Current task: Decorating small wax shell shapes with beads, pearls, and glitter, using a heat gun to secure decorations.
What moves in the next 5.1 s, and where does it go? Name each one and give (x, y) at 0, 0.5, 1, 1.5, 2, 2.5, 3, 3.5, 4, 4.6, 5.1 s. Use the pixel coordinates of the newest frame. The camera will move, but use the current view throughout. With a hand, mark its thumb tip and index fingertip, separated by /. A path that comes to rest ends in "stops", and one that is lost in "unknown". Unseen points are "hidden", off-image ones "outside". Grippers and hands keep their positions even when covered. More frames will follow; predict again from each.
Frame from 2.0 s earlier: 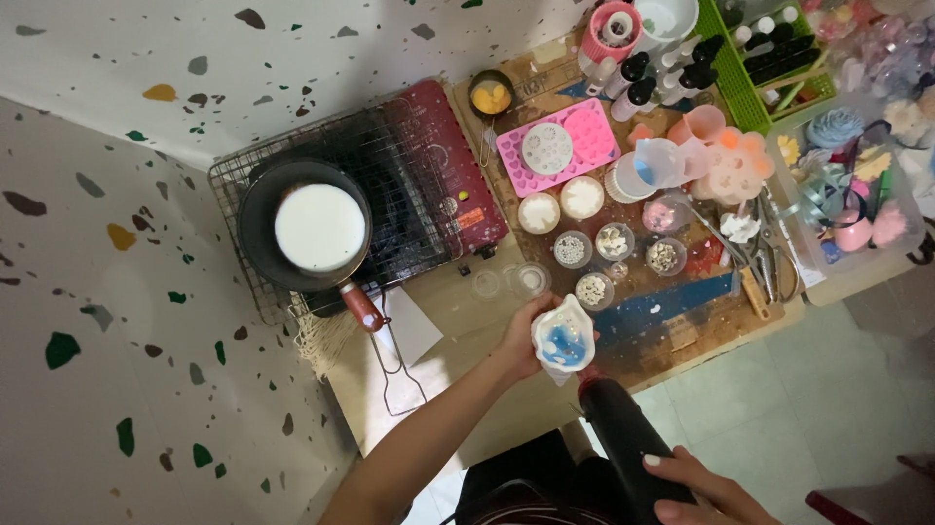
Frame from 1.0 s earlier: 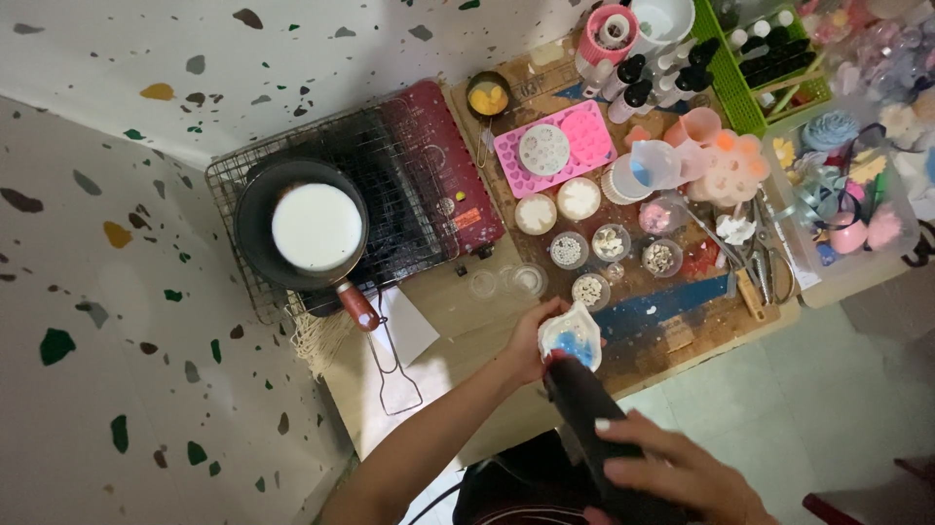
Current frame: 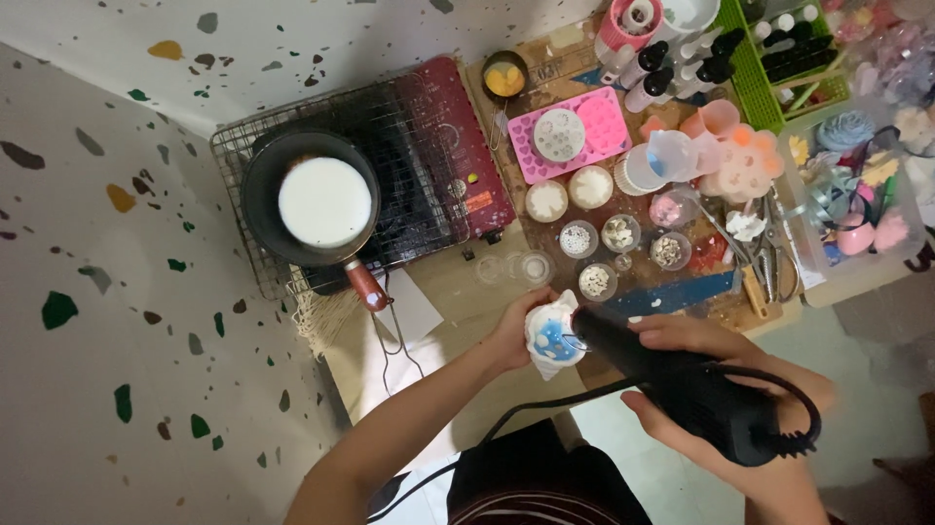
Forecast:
white conch shell candle with blue wax: (554, 337) (555, 335) (556, 336) (559, 337) (557, 334) (543, 323) (547, 293) (577, 335) (636, 341) (727, 322) (743, 320)
black heat gun with red nozzle: (678, 388) (683, 384) (681, 381) (670, 374) (675, 373) (710, 433) (533, 404) (529, 375) stops
left hand: (547, 288)/(560, 303) (547, 287)/(559, 301) (548, 290)/(561, 304) (551, 290)/(564, 304) (549, 287)/(563, 300) (534, 279)/(561, 291) (524, 245)/(570, 254) (546, 277)/(596, 281) (595, 284)/(645, 298) (677, 267)/(740, 276) (691, 268)/(739, 266)
right hand: (629, 384)/(667, 347) (633, 376)/(664, 335) (631, 377)/(658, 336) (618, 381)/(640, 337) (628, 380)/(648, 326) (684, 470)/(715, 394) (490, 444)/(479, 432) (514, 349)/(515, 333) (726, 229)/(731, 222) (690, 200)/(704, 180) (690, 202)/(699, 193)

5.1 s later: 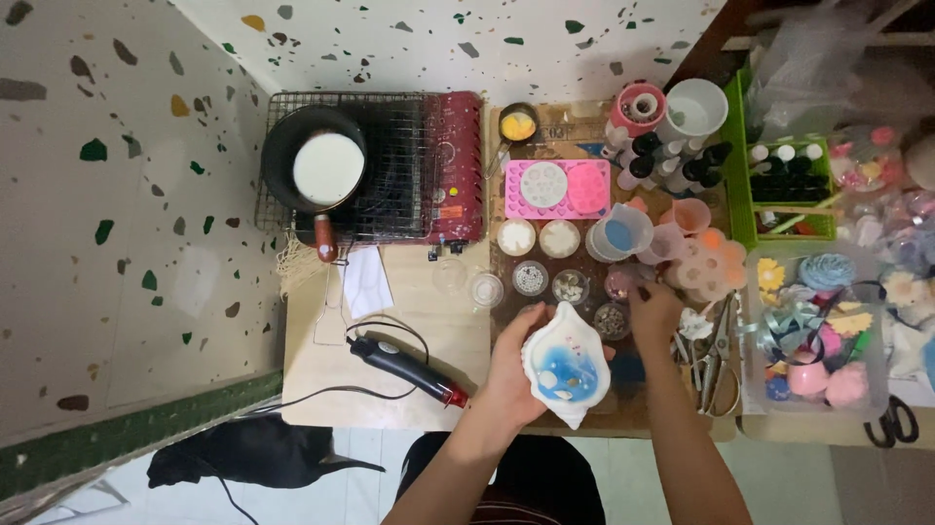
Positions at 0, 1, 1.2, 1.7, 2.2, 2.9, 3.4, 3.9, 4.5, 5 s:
white conch shell candle with blue wax: (565, 366) (575, 366) (586, 368) (633, 374) (632, 375) (637, 383) (636, 377) (636, 380) (633, 379) (598, 363)
left hand: (539, 306)/(577, 317) (551, 309)/(589, 319) (563, 311)/(605, 322) (609, 313)/(637, 320) (613, 313)/(642, 324) (615, 311)/(651, 323) (615, 313)/(643, 323) (620, 315)/(650, 328) (609, 317)/(631, 333) (577, 306)/(610, 317)
right hand: (629, 286)/(642, 282) (633, 296)/(645, 296) (660, 303)/(652, 302) (663, 347)/(659, 339) (662, 349)/(655, 331) (634, 369)/(623, 353) (656, 368)/(647, 349) (659, 382)/(653, 363) (676, 412)/(680, 385) (699, 381)/(707, 350)

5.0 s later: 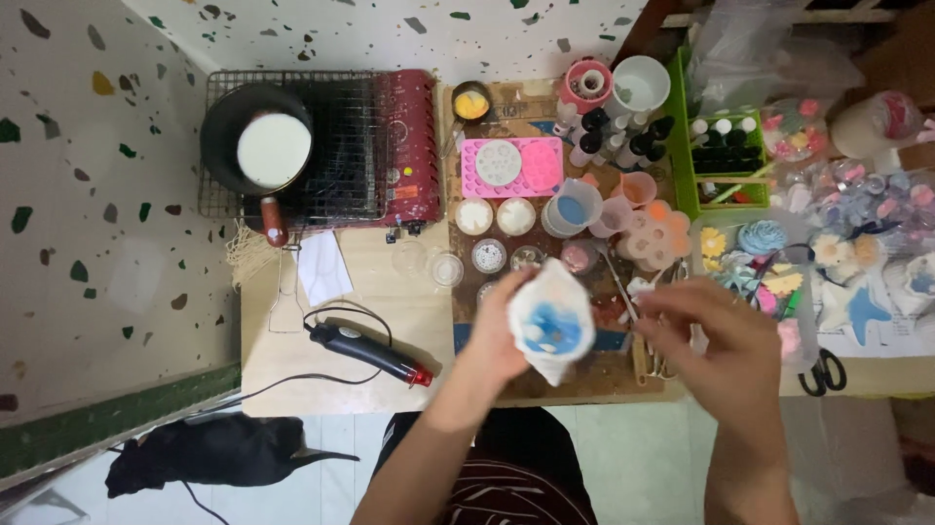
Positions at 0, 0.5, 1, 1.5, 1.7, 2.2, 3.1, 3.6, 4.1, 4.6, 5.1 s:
white conch shell candle with blue wax: (551, 322) (445, 303) (470, 294) (488, 294) (496, 297) (531, 305) (465, 314) (493, 336) (513, 362) (518, 409) (510, 437)
left hand: (529, 269)/(561, 277) (414, 261)/(455, 259) (436, 249)/(472, 246) (454, 247)/(485, 248) (464, 250)/(496, 251) (494, 257)/(520, 259) (437, 263)/(483, 270) (455, 280)/(511, 280) (477, 306)/(507, 317) (492, 346)/(518, 362) (491, 369)/(515, 388)
right hand: (639, 326)/(645, 296) (504, 317)/(504, 310) (482, 296)/(484, 289) (524, 286)/(533, 273) (581, 283)/(591, 269) (597, 347)/(611, 319) (502, 310)/(505, 301) (577, 320)/(574, 310) (515, 391)/(521, 375) (512, 442)/(521, 434) (473, 469)/(544, 427)

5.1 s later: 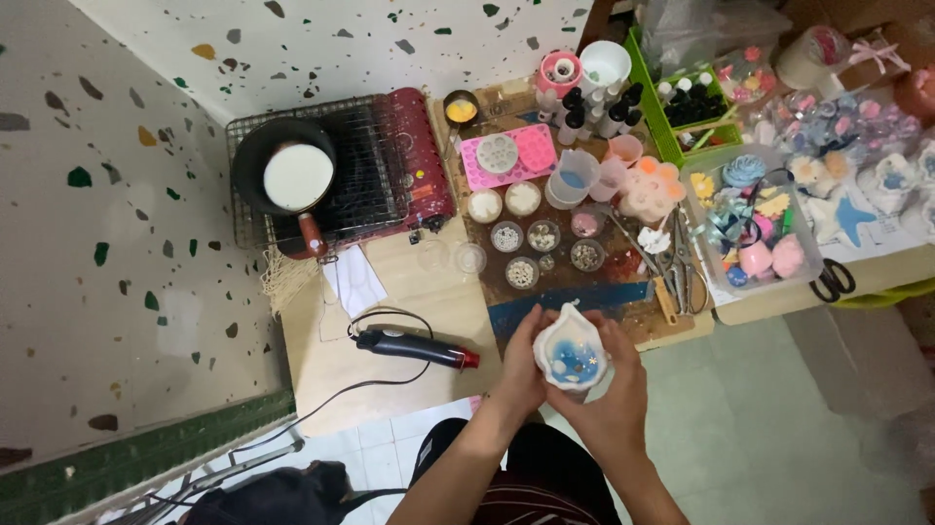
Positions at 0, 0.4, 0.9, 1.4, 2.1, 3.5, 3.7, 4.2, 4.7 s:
white conch shell candle with blue wax: (570, 351) (565, 332) (562, 318) stops
black heat gun with red nozzle: (416, 350) (419, 348) (448, 355) (548, 397) (543, 389) stops
left hand: (535, 309)/(561, 321) (466, 356)/(460, 346) (466, 365)/(461, 331) (578, 393)/(566, 380) (579, 368)/(553, 363) (582, 359)/(552, 355) stops
right hand: (545, 379)/(602, 320) (552, 342)/(596, 309) (558, 367)/(580, 349) (520, 447)/(531, 424) (525, 416)/(530, 409) (529, 413)/(530, 401) stops

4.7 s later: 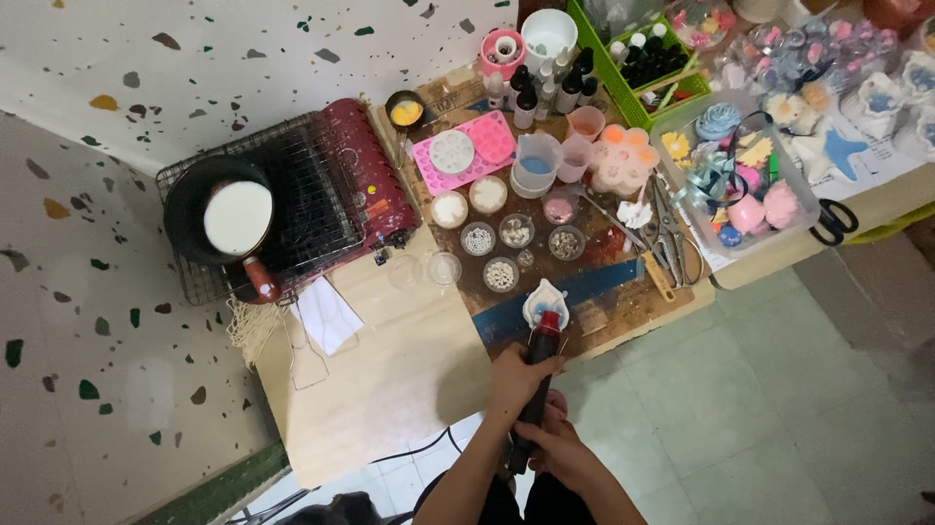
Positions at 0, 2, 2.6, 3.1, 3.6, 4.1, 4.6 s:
right hand: (518, 423)/(519, 407) (772, 391)/(758, 388) outside outside outside outside outside

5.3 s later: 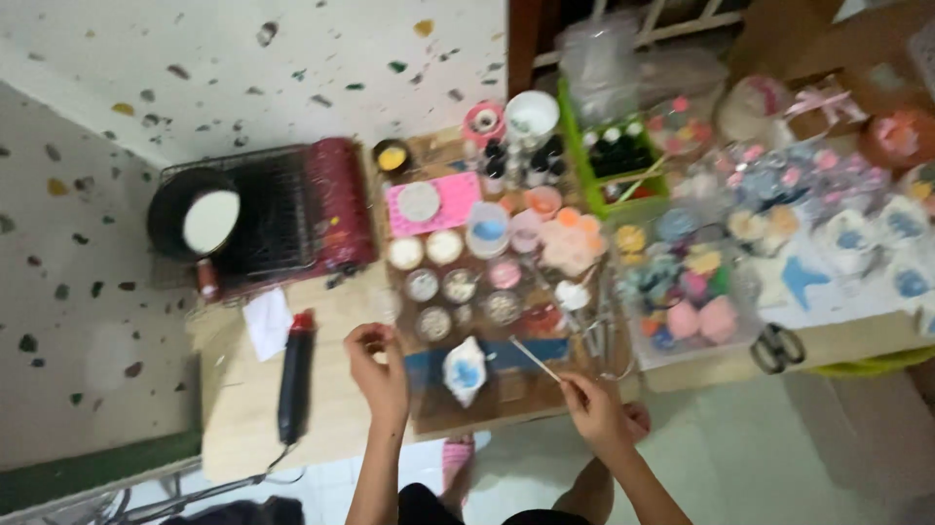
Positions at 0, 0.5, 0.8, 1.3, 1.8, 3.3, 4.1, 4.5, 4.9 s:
thin wooden stick: (538, 362) (460, 388) (455, 403) stops
left hand: (382, 330)/(376, 330) (403, 398)/(423, 380) (411, 385)/(427, 375) (411, 378)/(429, 374) (417, 390)/(425, 384) (408, 385)/(412, 375) (403, 387)/(418, 376) (404, 390)/(425, 378) (407, 394)/(414, 381)
right hand: (563, 388)/(561, 378) (474, 408)/(478, 399) (463, 415)/(468, 405) (460, 418)/(464, 408) stops

